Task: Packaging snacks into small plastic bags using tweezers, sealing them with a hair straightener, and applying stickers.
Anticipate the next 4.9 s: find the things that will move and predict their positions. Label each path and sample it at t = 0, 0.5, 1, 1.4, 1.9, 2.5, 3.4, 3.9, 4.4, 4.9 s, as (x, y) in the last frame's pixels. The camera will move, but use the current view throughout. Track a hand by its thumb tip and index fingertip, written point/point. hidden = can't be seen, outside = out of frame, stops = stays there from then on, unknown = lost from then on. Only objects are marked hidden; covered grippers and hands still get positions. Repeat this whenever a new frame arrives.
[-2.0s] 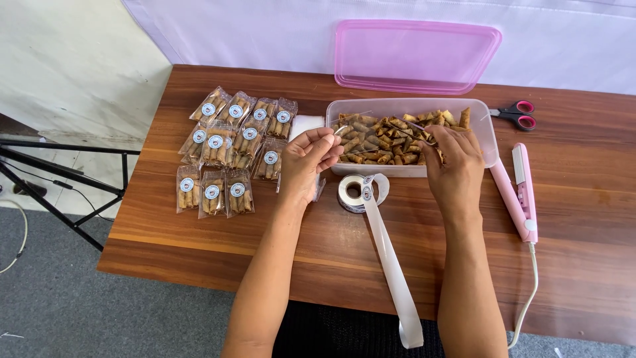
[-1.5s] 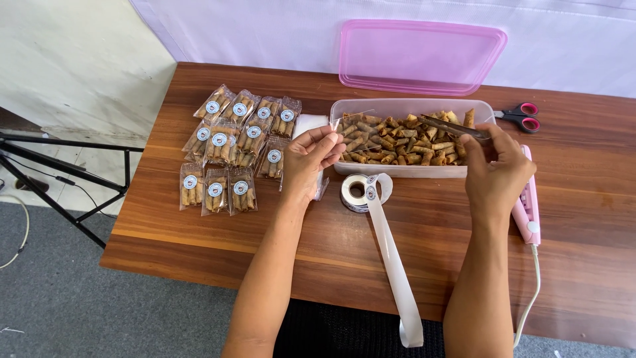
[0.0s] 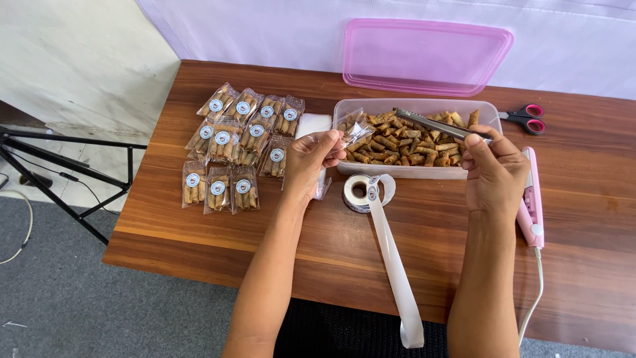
metal tongs: (440, 126) (434, 130) (435, 132) (423, 137) (411, 141) (400, 145) (399, 142) (411, 147) (398, 146) (414, 142)
mini spring roll snack: hidden (378, 120) (378, 127) (369, 132) (357, 136) (349, 144) (337, 135) stops
left hand: (335, 136)/(339, 135) (338, 137)/(341, 134) (333, 134)/(336, 138) (343, 142)/(345, 135) (349, 143)/(346, 129) (348, 141)/(347, 129) (332, 133)/(331, 126) stops
right hand: (469, 136)/(471, 127) (464, 138)/(466, 129) (465, 140)/(467, 130) (451, 144)/(456, 131) (439, 145)/(446, 134) (427, 148)/(436, 137) (413, 148)/(423, 134) (433, 149)/(439, 139) (418, 149)/(424, 136) (430, 147)/(437, 135)

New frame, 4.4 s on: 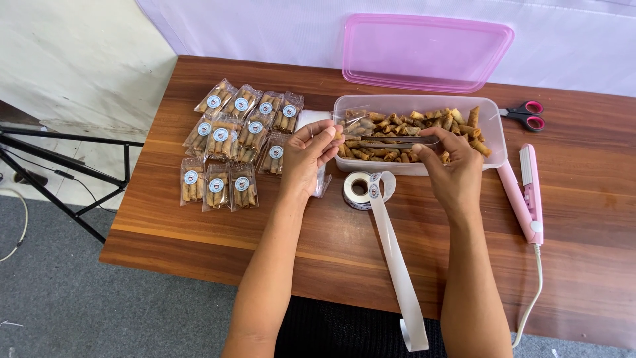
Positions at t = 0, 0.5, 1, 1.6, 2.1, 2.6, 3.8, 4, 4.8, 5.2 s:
metal tongs: (397, 142) (413, 138) (437, 130) (435, 131) (440, 130) (422, 138) (409, 136) (418, 133) (407, 137) (420, 133)
small clear plastic bag: (348, 125) (347, 126) (346, 123) (347, 122) (351, 130) (355, 134) (349, 135) (322, 117) (334, 121) (335, 123)
mini spring roll snack: hidden hidden (380, 119) (378, 123) (381, 122) (364, 134) (347, 131) (308, 122) (315, 124) (315, 124)
left hand: (332, 130)/(331, 123) (332, 131)/(331, 122) (327, 129)/(327, 121) (329, 132)/(329, 120) (339, 140)/(339, 125) (342, 142)/(344, 128) (337, 139)/(336, 125) (316, 126)/(312, 117) (325, 127)/(321, 116) (325, 129)/(322, 118)
right hand: (417, 145)/(423, 132) (430, 144)/(437, 131) (466, 135)/(470, 127) (463, 137)/(468, 127) (467, 135)/(472, 128) (449, 140)/(454, 130) (435, 142)/(445, 131) (438, 140)/(447, 128) (421, 141)/(431, 128) (439, 139)/(448, 127)

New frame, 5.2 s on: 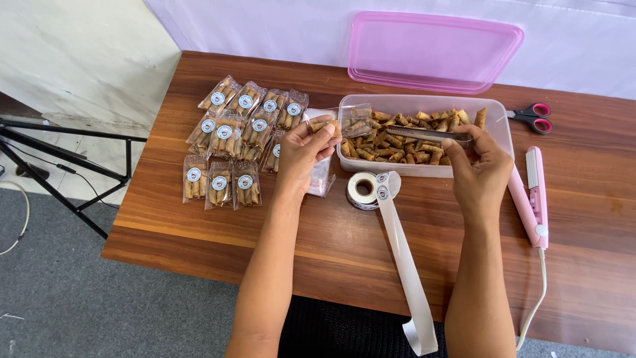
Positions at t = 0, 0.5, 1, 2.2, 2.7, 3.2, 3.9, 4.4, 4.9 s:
metal tongs: (427, 135) (440, 133) (444, 125) (418, 141) (418, 144) (423, 142) (431, 142) stops
small clear plastic bag: (341, 123) (341, 124) (346, 125) (349, 135) stops
left hand: (331, 129)/(327, 117) (332, 129)/(330, 118) (337, 132)/(336, 124) stops
right hand: (446, 142)/(456, 130) (461, 137)/(466, 131) (473, 134)/(479, 127) (446, 149)/(454, 136) (449, 150)/(456, 138) (451, 151)/(460, 137) (459, 152)/(470, 136) stops

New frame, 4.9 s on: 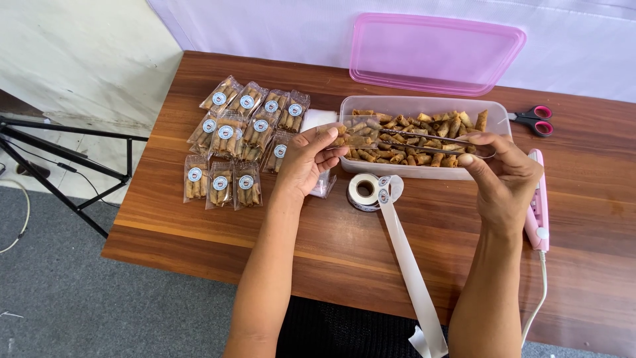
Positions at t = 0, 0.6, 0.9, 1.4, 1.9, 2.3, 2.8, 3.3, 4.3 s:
metal tongs: (434, 143) (431, 143) (432, 143) (429, 144) (422, 148) (416, 149) (422, 138) (403, 138) (403, 137)
left hand: (335, 133)/(341, 126) (335, 134)/(341, 127) (334, 133)/(341, 128) (337, 135)/(342, 127) (338, 134)/(342, 126) (343, 138)/(344, 128) (345, 140)/(345, 131) (349, 141)/(347, 130) (343, 135)/(340, 126)
right hand: (460, 155)/(474, 138) (457, 156)/(471, 138) (457, 156)/(471, 138) (454, 157)/(468, 138) (447, 158)/(457, 140) (442, 157)/(452, 139) (453, 145)/(458, 136) (429, 146)/(439, 136) (424, 147)/(436, 134)

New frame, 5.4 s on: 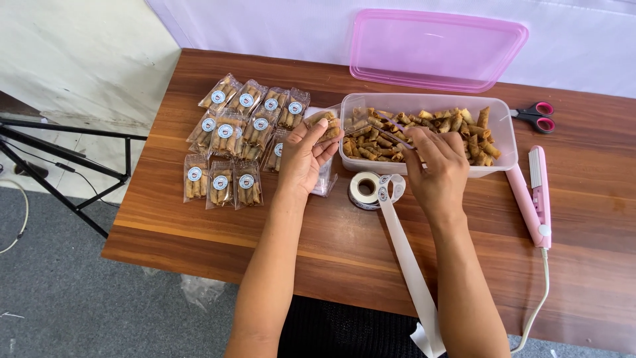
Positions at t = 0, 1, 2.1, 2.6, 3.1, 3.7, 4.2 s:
metal tongs: (394, 132) (399, 131) (426, 131) (417, 137) (409, 140) (410, 139) (431, 127)
small clear plastic bag: (336, 123) (339, 125) (343, 125) (344, 129) (353, 133) (350, 132) (340, 126)
mini spring roll snack: hidden hidden (377, 116) (366, 128) (358, 133) (356, 131) (345, 124)
left hand: (326, 123)/(326, 115) (330, 124)/(330, 115) (336, 126)/(332, 116) (339, 129)/(335, 117) (346, 135)/(343, 123) (343, 133)/(339, 121) (333, 127)/(332, 117)
right hand: (402, 143)/(406, 133) (410, 140)/(409, 130) (452, 140)/(460, 132) (442, 143)/(451, 134) (430, 145)/(442, 135) (433, 145)/(445, 133) (458, 137)/(465, 128)

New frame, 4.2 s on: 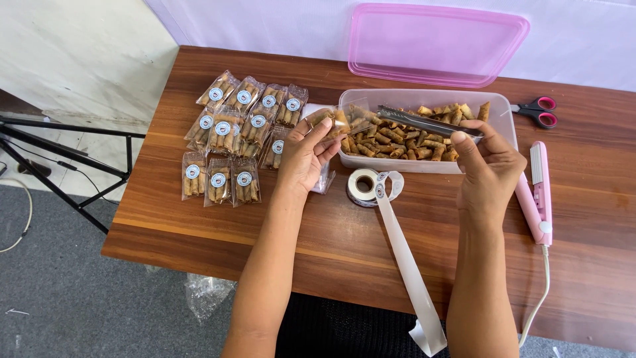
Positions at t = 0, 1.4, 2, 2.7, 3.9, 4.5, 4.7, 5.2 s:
metal tongs: (427, 122) (434, 120) (433, 125) (412, 135) (421, 139) (426, 142) stops
small clear plastic bag: (336, 122) (335, 120) (340, 122) (347, 128) (353, 127) (357, 127) stops
mini spring roll snack: (341, 120) (339, 120) (344, 123) (351, 130) (351, 127) (356, 128) stops
mini spring roll snack: hidden (397, 110) (385, 111) (363, 127) (363, 124) (368, 126) stops
left hand: (329, 123)/(328, 113) (327, 122)/(324, 113) (334, 125)/(330, 115) (340, 130)/(336, 117) (344, 132)/(345, 122) (350, 136)/(351, 121) stops
right hand: (454, 132)/(462, 123) (441, 132)/(455, 122) (463, 130)/(468, 125) (438, 138)/(448, 129) (436, 153)/(461, 138) (542, 187)/(545, 192) (542, 189)/(541, 191) (516, 204)/(537, 212)

